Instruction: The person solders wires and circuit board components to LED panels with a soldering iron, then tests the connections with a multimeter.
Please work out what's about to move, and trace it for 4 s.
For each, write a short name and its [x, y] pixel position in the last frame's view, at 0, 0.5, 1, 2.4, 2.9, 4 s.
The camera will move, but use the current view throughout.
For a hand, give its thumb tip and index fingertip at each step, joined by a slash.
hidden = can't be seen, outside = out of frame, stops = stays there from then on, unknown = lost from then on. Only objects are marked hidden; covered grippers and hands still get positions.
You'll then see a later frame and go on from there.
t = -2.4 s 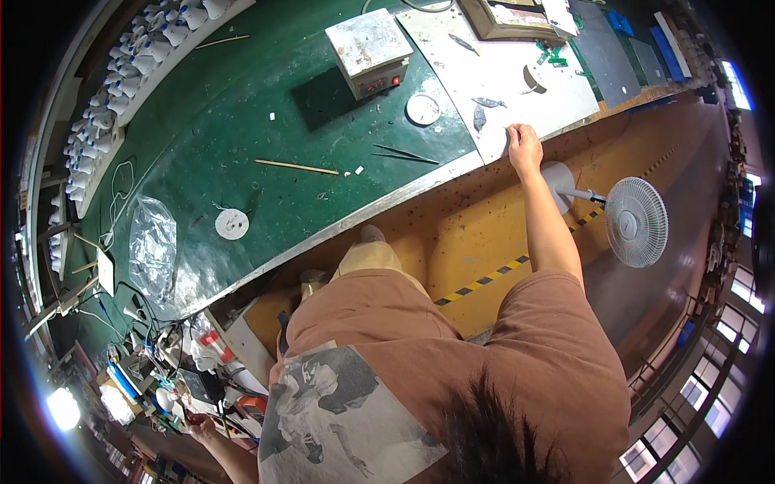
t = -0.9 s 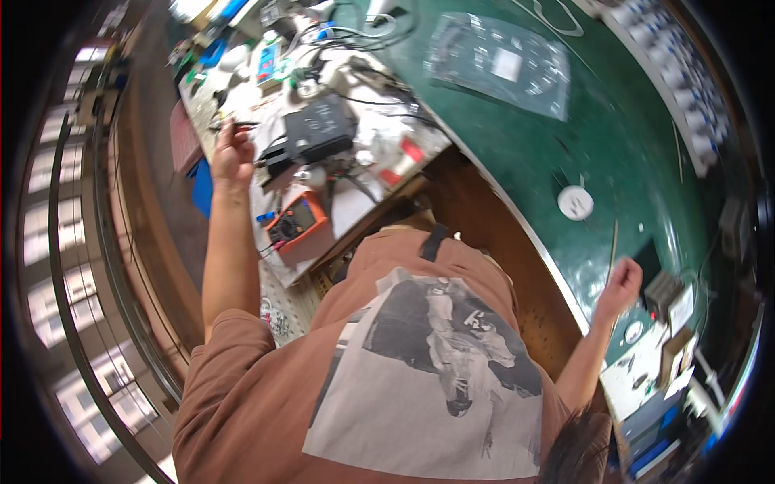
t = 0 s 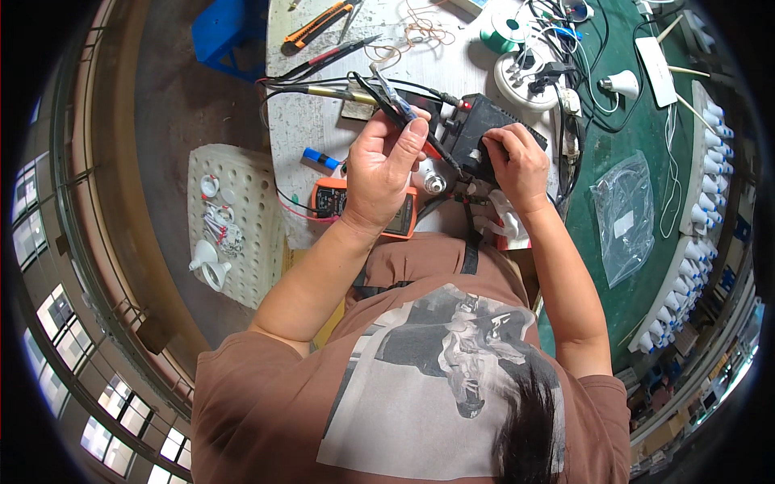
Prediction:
black test probe with red tip: [409, 129] [437, 126] [451, 132] [456, 138] [458, 137] [455, 147]
test probe with blue-grey taped handle: [397, 102] [443, 112] [537, 148] [530, 161] [530, 161] [523, 170]
left hand: [420, 126]/[423, 118] [461, 141]/[457, 130] [476, 150]/[471, 134] [467, 145]/[466, 130] [470, 143]/[467, 129] [462, 149]/[463, 135]
right hand: [488, 140]/[491, 137] [489, 151]/[498, 143] [506, 159]/[509, 155] [502, 150]/[505, 149] [502, 151]/[505, 150] [499, 158]/[503, 159]

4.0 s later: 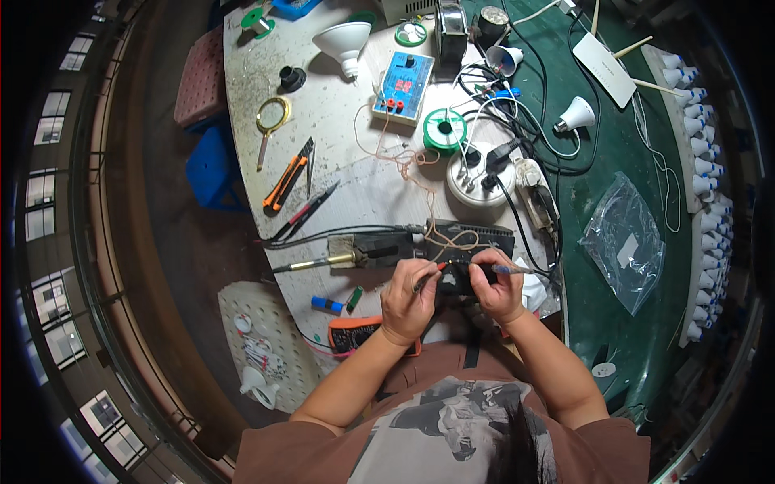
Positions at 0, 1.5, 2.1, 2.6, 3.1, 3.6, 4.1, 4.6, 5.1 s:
black test probe with red tip: [429, 276] [380, 306] [362, 308] [343, 172] [393, 107] hidden hidden hidden hidden
test probe with blue-grey taped handle: [499, 269] [390, 301] [357, 293] [339, 168] [398, 103] hidden hidden hidden hidden
left hand: [436, 273]/[431, 265] [405, 313]/[401, 302] [367, 303]/[371, 295] [356, 167]/[347, 163] [420, 111]/[404, 110] [498, 244]/[495, 215] unknown
right hand: [474, 266]/[477, 266] [457, 277]/[458, 271] [462, 255]/[462, 253] [475, 281]/[480, 279] [541, 351]/[545, 352] [549, 407]/[550, 405] [544, 464]/[541, 461] [556, 451]/[554, 449] [555, 452]/[554, 450]

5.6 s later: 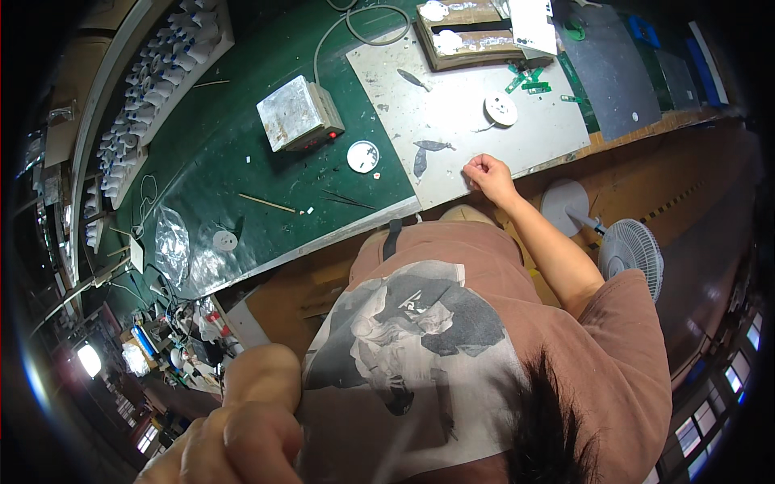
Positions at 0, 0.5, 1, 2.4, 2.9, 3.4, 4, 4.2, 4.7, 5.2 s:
right hand: [464, 167]/[468, 170] [468, 148]/[472, 150] [438, 137]/[443, 137] unknown

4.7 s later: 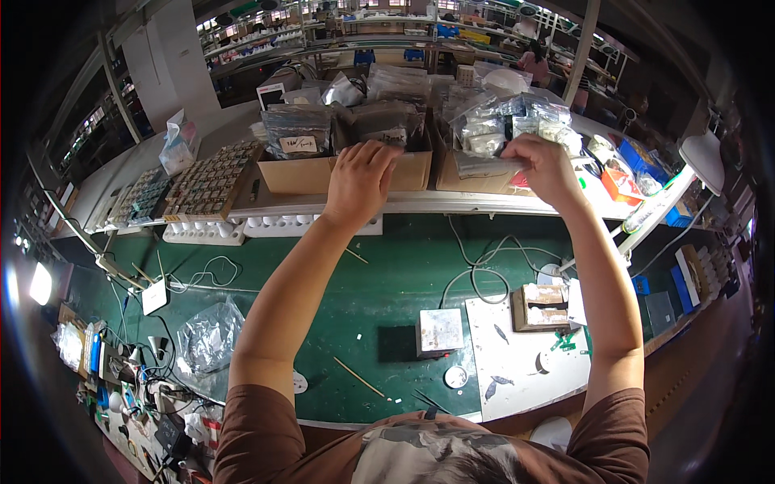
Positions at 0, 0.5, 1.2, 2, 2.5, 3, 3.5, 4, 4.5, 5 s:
anti-static bag with blue-bordered label: [484, 162] [475, 149] [485, 130] stops
anti-static bag with white handwritten label: [385, 137] [384, 136] [388, 137] [399, 157] [397, 156] [394, 161] [403, 153] stops
left hand: [389, 165]/[395, 152] [390, 164]/[396, 155] [394, 164]/[382, 144] [376, 171]/[388, 157] [372, 166]/[380, 157] [371, 168]/[381, 158] [381, 168]/[386, 156] [382, 158]/[385, 149] [378, 174]/[395, 146] [380, 174]/[390, 159]
right hand: [519, 167]/[508, 157] [474, 172]/[480, 137] [400, 127]/[393, 111] [396, 111]/[398, 100] [406, 121]/[404, 114] [353, 127]/[348, 103] [437, 79]/[438, 58] [404, 145]/[393, 147] [405, 123]/[396, 102] [410, 119]/[403, 105]

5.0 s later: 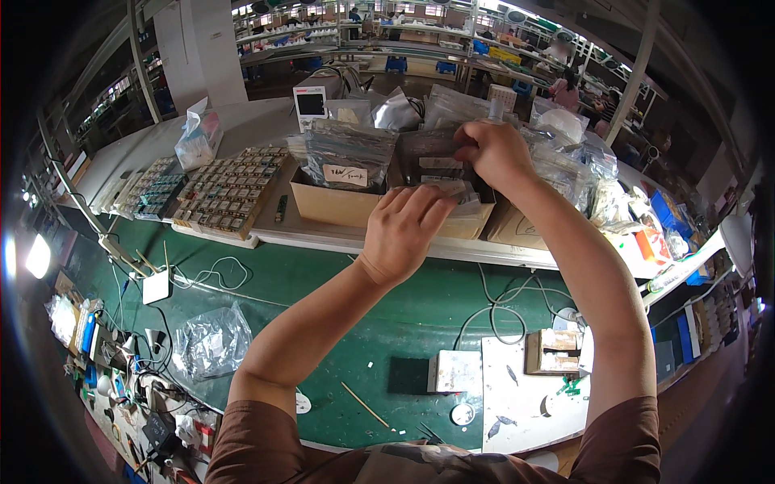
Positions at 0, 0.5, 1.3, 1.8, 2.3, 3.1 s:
anti-static bag with white handwritten label: [458, 200] [457, 202] [455, 201] [446, 195] [441, 198] hidden
dark anti-static bag with printed label: [436, 155] [448, 154] [442, 157] [441, 183] [438, 185] hidden
left hand: [431, 217]/[447, 203] [421, 212]/[440, 200] [424, 207]/[440, 200] [421, 203]/[438, 186] [423, 212]/[442, 198] [430, 215]/[456, 176]
right hand: [465, 153]/[459, 135] [471, 132]/[475, 122] [464, 137]/[468, 126] [477, 198]/[460, 178] [476, 238]/[458, 205] [626, 231]/[637, 196]

